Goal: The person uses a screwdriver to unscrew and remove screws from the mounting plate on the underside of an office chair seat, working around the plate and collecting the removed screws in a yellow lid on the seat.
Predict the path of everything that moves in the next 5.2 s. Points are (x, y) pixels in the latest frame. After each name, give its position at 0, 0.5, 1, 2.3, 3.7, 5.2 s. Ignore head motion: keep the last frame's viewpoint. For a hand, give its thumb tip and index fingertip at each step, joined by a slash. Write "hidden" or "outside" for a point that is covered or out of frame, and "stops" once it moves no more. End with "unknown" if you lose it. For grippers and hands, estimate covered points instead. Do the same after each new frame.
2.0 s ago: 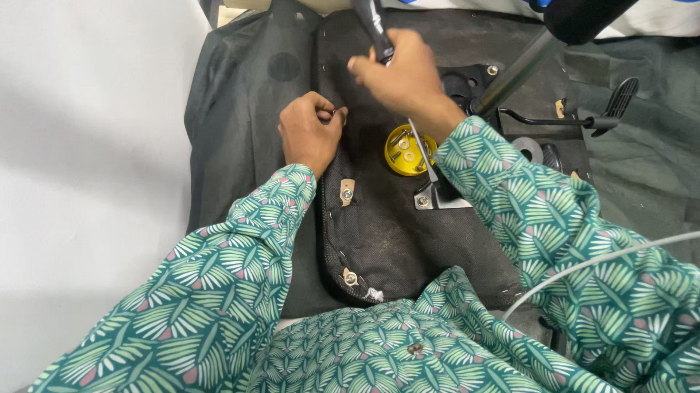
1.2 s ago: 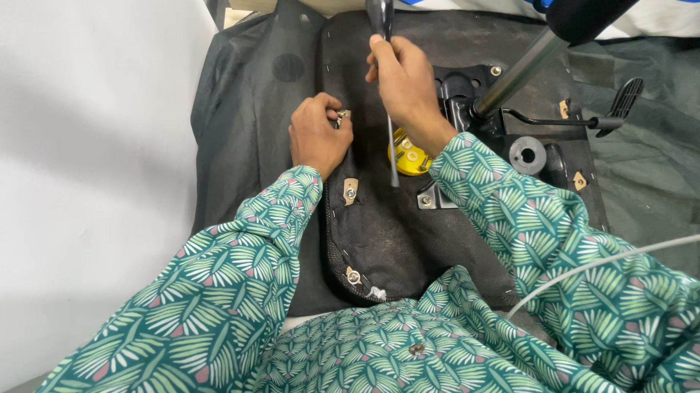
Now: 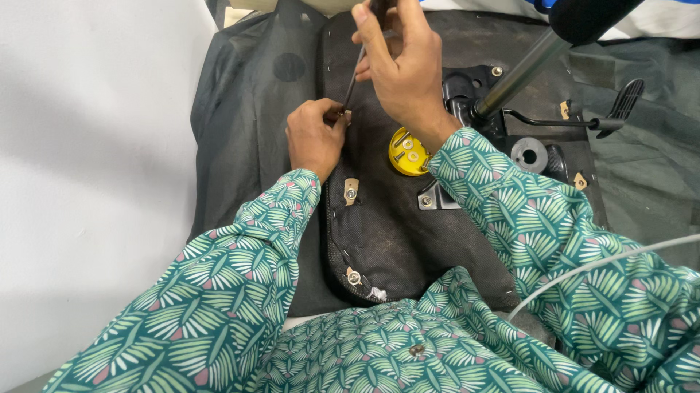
long black-handled flathead screwdriver: (372, 24) (362, 31) (385, 131) (376, 176) stops
black-handled Phillips screwdriver: (557, 166) (557, 166) (557, 166) (557, 166) (584, 187) (357, 94)
left hand: (349, 114)/(342, 112) (349, 115)/(340, 112) (343, 122)/(335, 102) (496, 212)/(486, 211) (567, 250)/(550, 254) (370, 155)/(344, 142)
right hand: (360, 15)/(364, 5) (334, 18)/(360, 17) (366, 127)/(381, 128) (511, 198)/(517, 199) (533, 161)/(554, 134) (353, 87)/(379, 58)

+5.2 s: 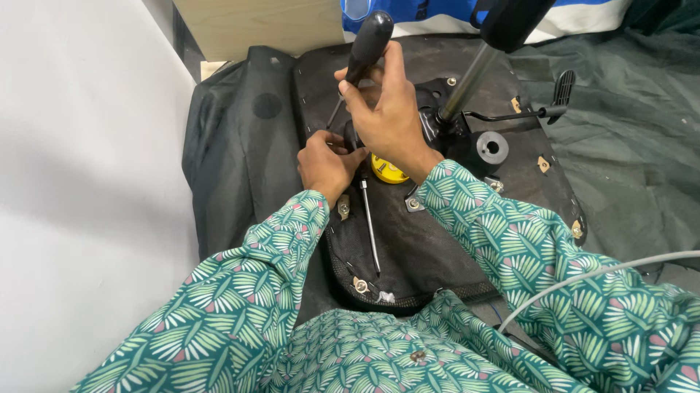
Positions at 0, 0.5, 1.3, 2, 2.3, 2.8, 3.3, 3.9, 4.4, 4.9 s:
black-handled Phillips screwdriver: (350, 83) (347, 86) (333, 75) (336, 75) (347, 82) (347, 78) (356, 94) (357, 114) stops
left hand: (365, 151)/(340, 143) (337, 137)/(331, 136) (340, 125)/(334, 124) (342, 122)/(337, 126) (344, 123)/(338, 125) (342, 131)/(333, 124) (339, 130)/(335, 124) (344, 134)/(338, 127) (343, 128)/(334, 129) (338, 136)/(334, 129)
right hand: (344, 85)/(365, 57) (339, 90)/(356, 62) (323, 87)/(327, 70) (327, 86)/(327, 68) (323, 85)/(343, 68) (331, 78)/(351, 72) (350, 113)/(355, 99) (356, 135)/(359, 122) stops

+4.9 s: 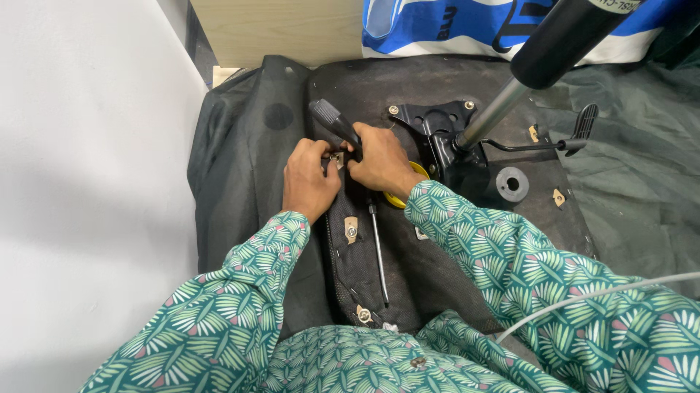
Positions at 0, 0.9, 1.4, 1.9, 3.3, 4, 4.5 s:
black-handled Phillips screwdriver: (354, 142) (361, 96) (347, 114) (348, 112) (337, 117) (346, 118) (349, 115)
right hand: (352, 161)/(356, 149) (344, 88)/(352, 83) (332, 114)/(342, 106) (338, 120)/(338, 104) (331, 127)/(332, 115) (329, 124)/(337, 108) (328, 122)/(329, 108)

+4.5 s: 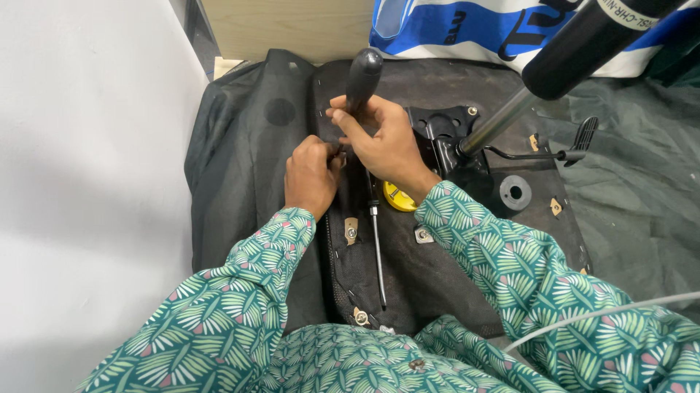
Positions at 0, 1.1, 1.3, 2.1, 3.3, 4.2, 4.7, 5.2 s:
black-handled Phillips screwdriver: (352, 110) (348, 107) (345, 113) (400, 149) (365, 181) (400, 181) (453, 190) (422, 229)
left hand: (340, 159)/(338, 153) (339, 159)/(332, 159) (339, 161)/(333, 156) (347, 202)/(344, 189) (353, 217)/(346, 210) (352, 210)/(348, 193) (345, 217)/(347, 187) (351, 265)/(351, 253)
right hand: (332, 116)/(333, 103) (332, 118)/(337, 95) (329, 121)/(347, 115) (390, 147)/(393, 139) (344, 186)/(362, 182) (375, 174)/(381, 170) (426, 176)/(430, 177) (395, 227)/(397, 227)

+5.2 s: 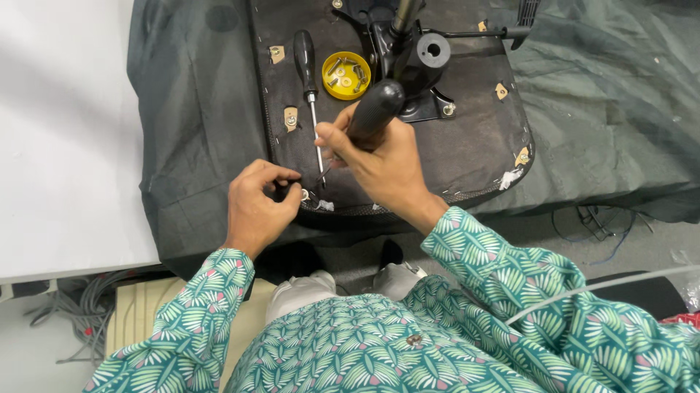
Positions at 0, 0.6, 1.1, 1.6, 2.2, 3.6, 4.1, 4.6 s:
black-handled Phillips screwdriver: (357, 131) (311, 163) (320, 160) (314, 167) (296, 159) (313, 184) (318, 177) (306, 167)
left hand: (296, 185)/(296, 174) (305, 201)/(299, 189) (306, 208)/(301, 187) (306, 202)/(301, 193) (307, 206)/(303, 199) (309, 207)/(300, 201) stops
right hand: (325, 130)/(331, 132) (280, 163)/(294, 167) (298, 147)/(309, 151) (294, 157)/(307, 161) (295, 181)/(287, 161) (289, 205)/(291, 182) (292, 194)/(298, 181) (306, 195)/(290, 162)

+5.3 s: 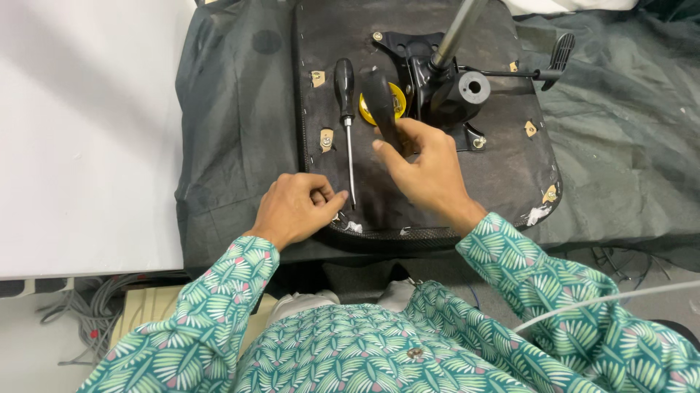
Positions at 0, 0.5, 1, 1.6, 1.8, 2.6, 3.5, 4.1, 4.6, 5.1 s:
long black-handled flathead screwdriver: (348, 117) (331, 107) (346, 96) (359, 127) (355, 144) (339, 180) (338, 177) (356, 78) (365, 70) (342, 62)
black-handled Phillips screwdriver: (390, 135) (386, 165) (348, 130) stops
left hand: (342, 199)/(327, 207) (344, 162)/(330, 174) (348, 180)/(332, 188) (336, 223)/(329, 210) (335, 217)/(329, 211) (335, 222)/(326, 218) (337, 219)/(330, 215) (328, 145)/(324, 137) stops
right hand: (377, 150)/(380, 137) (376, 174)/(391, 152) (349, 100)/(352, 95) (364, 126)/(357, 120) (355, 146)/(352, 134) (342, 184)/(335, 158) (331, 178)/(347, 170) (350, 78)/(350, 67) (361, 79)/(362, 64) (321, 83)/(339, 79)

